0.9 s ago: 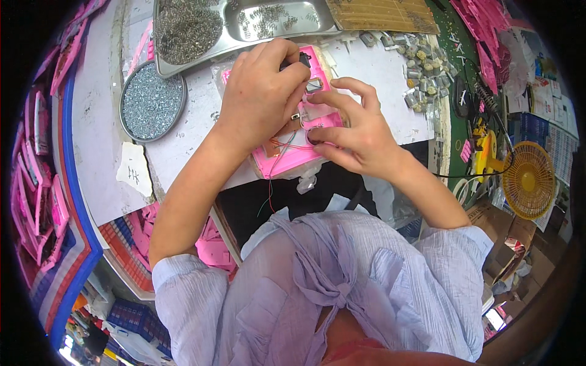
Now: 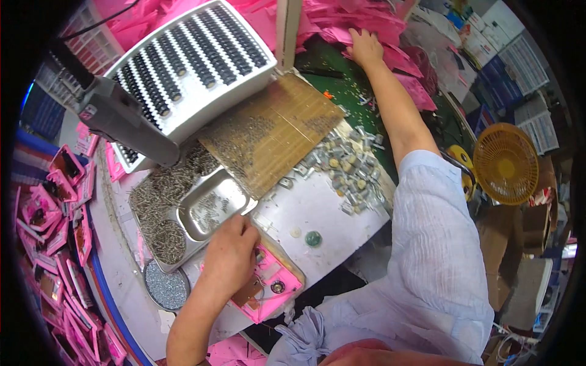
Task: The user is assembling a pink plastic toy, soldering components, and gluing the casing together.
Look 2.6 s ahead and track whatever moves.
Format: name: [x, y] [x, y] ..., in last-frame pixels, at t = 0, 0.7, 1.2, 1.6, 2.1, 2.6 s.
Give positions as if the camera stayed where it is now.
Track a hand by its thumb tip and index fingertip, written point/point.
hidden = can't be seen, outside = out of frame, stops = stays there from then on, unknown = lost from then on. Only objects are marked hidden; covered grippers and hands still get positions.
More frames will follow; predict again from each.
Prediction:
pink plastic casing cover: [375, 27] [371, 25] [167, 283] [183, 290] [192, 288] [205, 277]
left hand: [249, 248]/[251, 242] [193, 273]/[208, 257] [156, 312]/[157, 289] [171, 315]/[173, 298] [185, 313]/[180, 292] [206, 302]/[198, 278]
right hand: [351, 46]/[355, 34] [387, 36]/[394, 41] [273, 266]/[256, 253] [278, 263]/[263, 253] [269, 256]/[257, 249] [267, 259]/[257, 236]

